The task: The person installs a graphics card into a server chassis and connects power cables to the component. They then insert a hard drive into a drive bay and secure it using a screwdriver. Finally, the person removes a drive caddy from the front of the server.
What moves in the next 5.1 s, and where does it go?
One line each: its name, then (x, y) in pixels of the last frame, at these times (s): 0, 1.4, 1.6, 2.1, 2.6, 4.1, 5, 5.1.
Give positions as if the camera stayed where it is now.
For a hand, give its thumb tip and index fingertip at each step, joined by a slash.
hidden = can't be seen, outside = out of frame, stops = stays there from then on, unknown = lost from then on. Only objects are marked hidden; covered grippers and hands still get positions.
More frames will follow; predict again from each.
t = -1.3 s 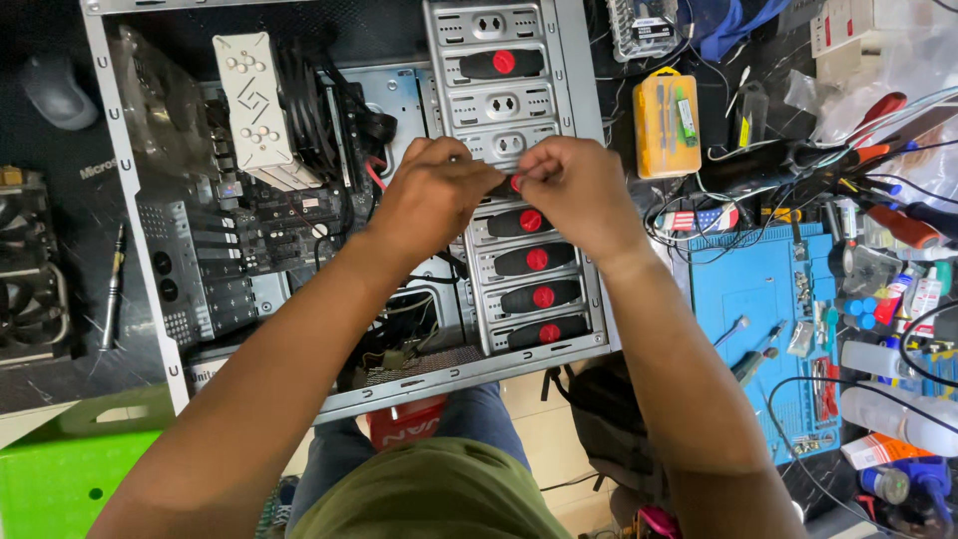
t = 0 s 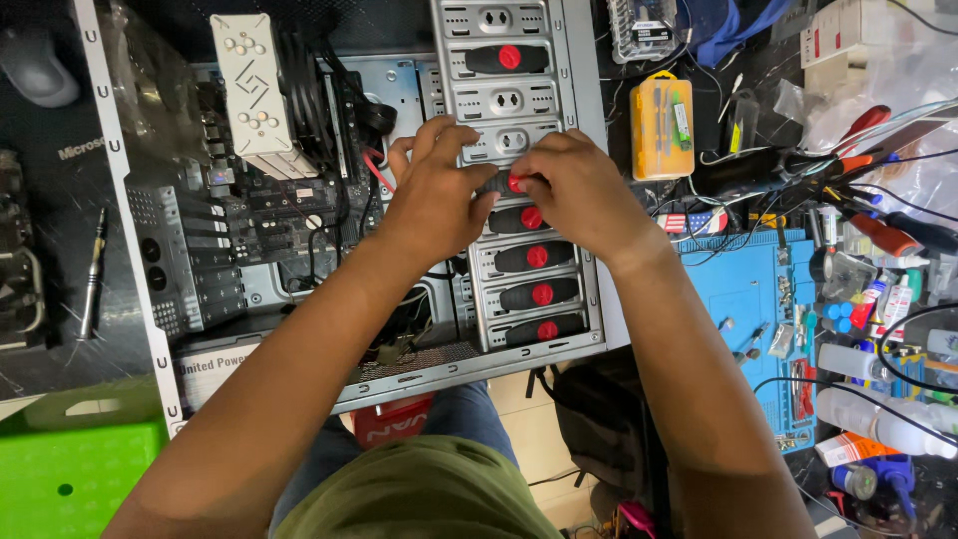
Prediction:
black drive bay latch with red knob: (516, 181) (540, 161) (543, 166) (543, 149) (539, 153) (518, 174) stops
left hand: (489, 199)/(490, 177) (480, 185)/(484, 154) (470, 164)/(479, 137) (422, 177)/(440, 145) (432, 200)/(434, 168) (476, 182)/(481, 160) (508, 194)/(514, 177) (507, 194)/(513, 180)
right hand: (525, 179)/(513, 175) (554, 159)/(547, 163) (568, 159)/(546, 161) (572, 147)/(552, 150) (573, 150)/(551, 155) (525, 175)/(522, 178) stops

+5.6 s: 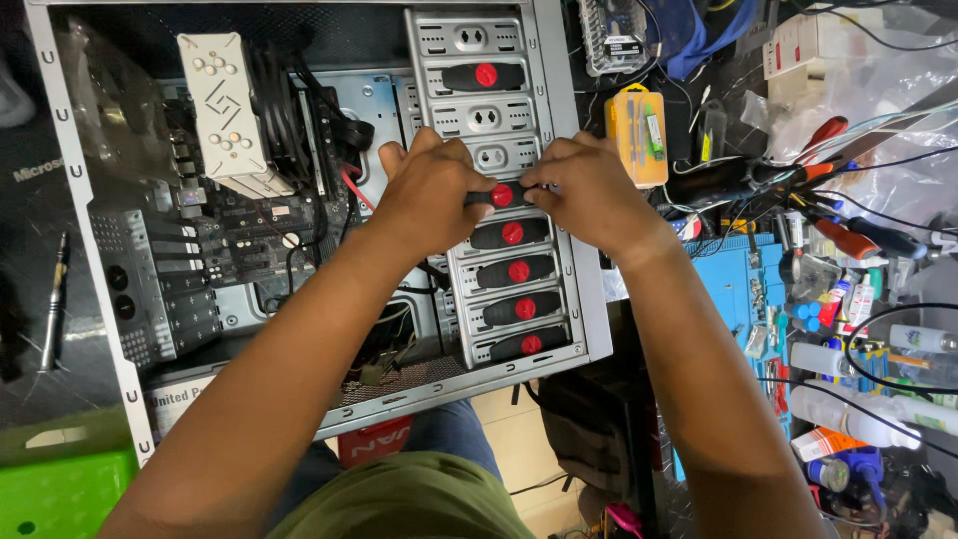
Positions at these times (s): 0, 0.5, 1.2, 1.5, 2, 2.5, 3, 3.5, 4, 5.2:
left hand: (480, 211)/(488, 199) (478, 208)/(484, 197) (481, 208)/(483, 196) (480, 208)/(485, 194) (480, 209)/(480, 194) (479, 206)/(482, 191) (478, 216)/(480, 190) (477, 208)/(484, 196) (478, 211)/(478, 201) (413, 239)/(410, 178)
right hand: (531, 191)/(526, 187) (529, 195)/(529, 191) (507, 195)/(510, 195) (505, 192)/(509, 191) (517, 195)/(504, 189) (507, 192)/(511, 183) (505, 202)/(514, 194) (530, 203)/(526, 192) (530, 207)/(527, 192) (504, 201)/(508, 193)

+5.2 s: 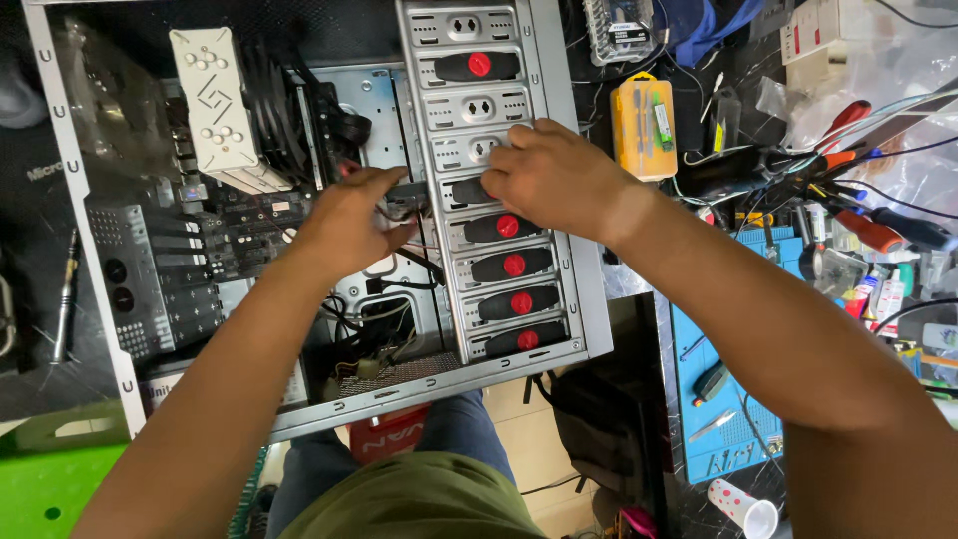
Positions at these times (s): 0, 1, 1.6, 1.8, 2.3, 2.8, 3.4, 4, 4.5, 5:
left hand: (407, 231)/(404, 169) (394, 219)/(399, 191) (417, 211)/(422, 186) (416, 211)/(421, 184) (413, 210)/(419, 185) (415, 207)/(419, 183) (472, 202)/(475, 184) stops

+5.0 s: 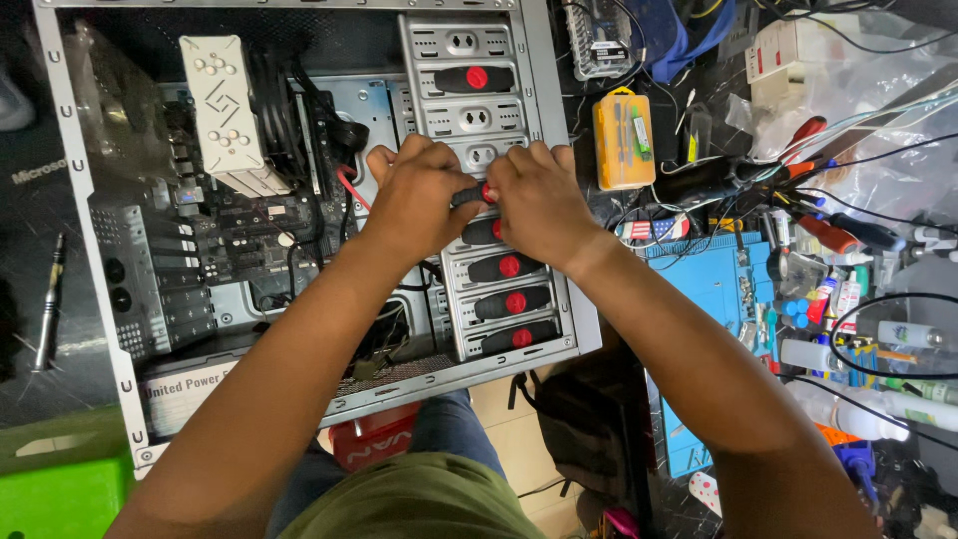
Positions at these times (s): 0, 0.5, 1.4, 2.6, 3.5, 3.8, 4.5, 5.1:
black drive bay latch with red knob: hidden hidden hidden outside (167, 252) (418, 247) (455, 327) (427, 336)
left hand: (475, 207)/(472, 192) (464, 211)/(468, 193) (263, 263)/(261, 249) outside (114, 289)/(113, 248) (383, 254)/(392, 220) (438, 330)/(458, 304) (409, 330)/(409, 289)
right hand: (490, 194)/(500, 193) (495, 197)/(496, 194) (409, 220)/(404, 208) outside (219, 262)/(227, 234) (440, 271)/(446, 242) (460, 321)/(456, 325) (424, 327)/(432, 323)

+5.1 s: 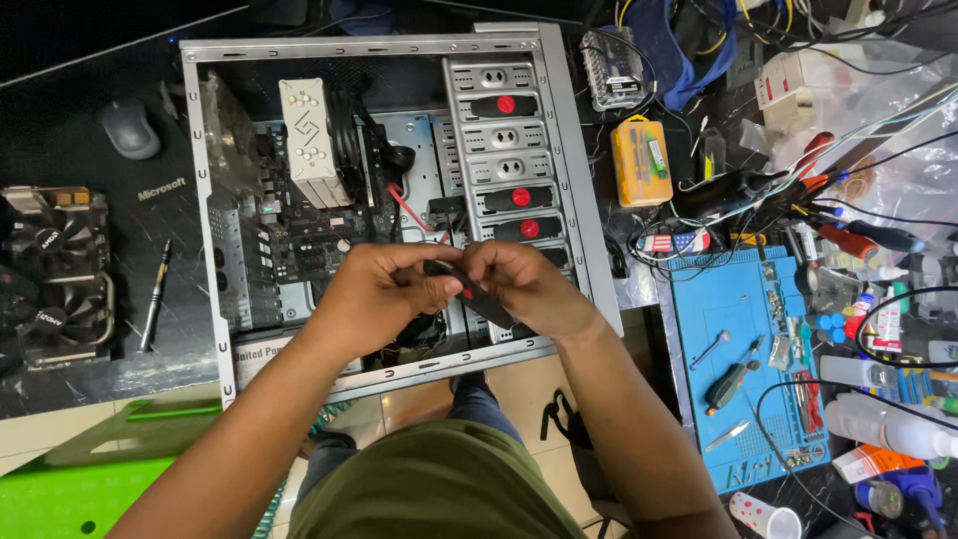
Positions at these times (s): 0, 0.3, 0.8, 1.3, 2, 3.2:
black drive bay latch with red knob: (469, 292) (463, 286) (465, 292) (474, 300) (500, 239) (512, 163)
left hand: (454, 286)/(454, 254) (442, 271)/(447, 237) (444, 275)/(448, 243) (454, 282)/(461, 254) (479, 233)/(491, 218) (482, 174)/(497, 159)
right hand: (466, 283)/(473, 280) (462, 279)/(469, 278) (472, 281)/(455, 283) (482, 288)/(456, 284) (508, 257)/(495, 240) (517, 174)/(508, 160)

